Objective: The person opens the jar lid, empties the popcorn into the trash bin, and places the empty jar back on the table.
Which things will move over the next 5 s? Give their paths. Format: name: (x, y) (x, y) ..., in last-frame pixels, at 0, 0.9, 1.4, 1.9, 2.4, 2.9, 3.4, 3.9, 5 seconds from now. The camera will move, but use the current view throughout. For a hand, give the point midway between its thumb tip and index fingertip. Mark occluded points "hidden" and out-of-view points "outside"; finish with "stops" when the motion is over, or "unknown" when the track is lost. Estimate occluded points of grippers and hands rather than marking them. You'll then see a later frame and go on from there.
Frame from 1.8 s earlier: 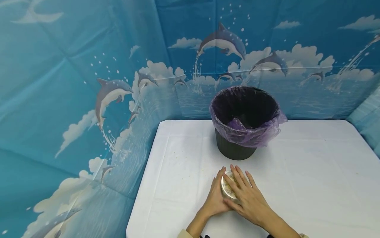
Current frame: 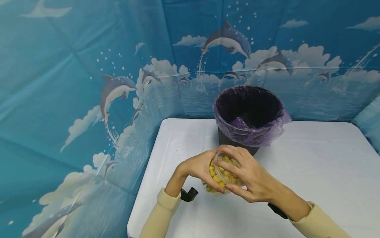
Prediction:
clear plastic jar: (220, 176) (221, 158) (218, 167) (223, 152) (220, 154) (216, 175) (226, 155) (225, 153) (227, 157)
clear round jar lid: (227, 167) (226, 150) (224, 159) (228, 145) (224, 146) (222, 164) (230, 149) (230, 146) (231, 149)
yellow popcorn: (220, 174) (221, 157) (217, 166) (223, 150) (219, 153) (216, 172) (227, 154) (224, 150) (227, 154)
left hand: (234, 174) (233, 154) (231, 161) (232, 147) (232, 151) (230, 172) (237, 152) (235, 150) (239, 154)
right hand: (226, 172) (221, 146) (221, 161) (221, 143) (219, 147) (221, 171) (227, 145) (223, 145) (226, 145)

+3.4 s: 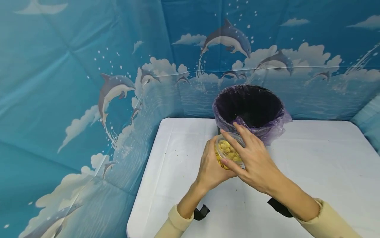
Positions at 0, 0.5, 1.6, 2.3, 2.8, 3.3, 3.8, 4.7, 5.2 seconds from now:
clear plastic jar: (226, 155) (225, 153) (227, 157) (227, 167) (224, 166) (214, 162) (211, 163) stops
clear round jar lid: (230, 149) (230, 146) (231, 149) (234, 160) (249, 158) (278, 168) (283, 175) (276, 184) (277, 183)
yellow popcorn: (227, 154) (224, 151) (228, 154) (227, 166) (224, 166) (213, 163) (211, 163) (207, 165) (208, 165)
left hand: (237, 152) (235, 150) (239, 155) (239, 164) (233, 166) (222, 162) (219, 163) (216, 164) (216, 165)
right hand: (227, 146) (223, 145) (226, 145) (228, 163) (243, 160) (268, 165) (276, 169) (272, 177) (272, 177)

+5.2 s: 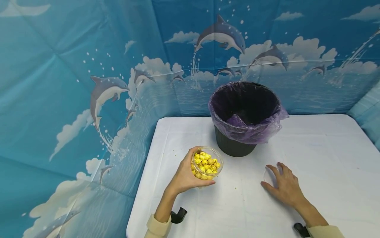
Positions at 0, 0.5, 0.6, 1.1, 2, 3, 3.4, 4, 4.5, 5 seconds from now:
clear plastic jar: (206, 164) (204, 165) (203, 166) (201, 166) (195, 155) (202, 96) (212, 91) (217, 86) (214, 80) (214, 75)
yellow popcorn: (205, 165) (204, 167) (203, 167) (199, 167) (194, 155) (201, 96) (211, 93) (219, 90) (217, 86) (216, 81)
left hand: (214, 165) (212, 166) (211, 165) (208, 166) (203, 154) (210, 93) (220, 91) (229, 88) (228, 84) (228, 79)
right hand: (270, 174) (286, 138) (292, 124) (283, 93) (276, 100) (277, 100) unknown

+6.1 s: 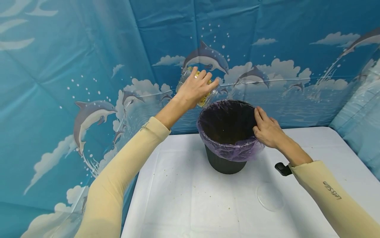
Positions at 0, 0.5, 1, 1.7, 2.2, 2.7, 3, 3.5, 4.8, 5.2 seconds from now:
clear plastic jar: (198, 87) (199, 87) (202, 86) (203, 85) (203, 84) (203, 82) (206, 82) (207, 83) (205, 83) (200, 85)
yellow popcorn: (201, 90) (201, 86) (201, 82) (201, 80) (198, 79) (198, 78) (200, 78) (224, 119) (229, 143) (229, 143)
left hand: (214, 90) (216, 88) (220, 88) (222, 88) (221, 88) (221, 89) (226, 86) (226, 87) (224, 88) (219, 88)

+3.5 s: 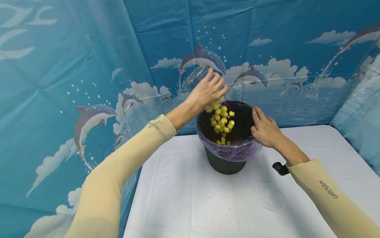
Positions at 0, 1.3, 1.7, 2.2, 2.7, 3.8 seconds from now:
clear plastic jar: (203, 85) (201, 84) (196, 86) (193, 92) (187, 122) (213, 198)
yellow popcorn: (221, 119) (227, 143) stops
left hand: (222, 88) (220, 89) (215, 89) (209, 92) (194, 123) (220, 196)

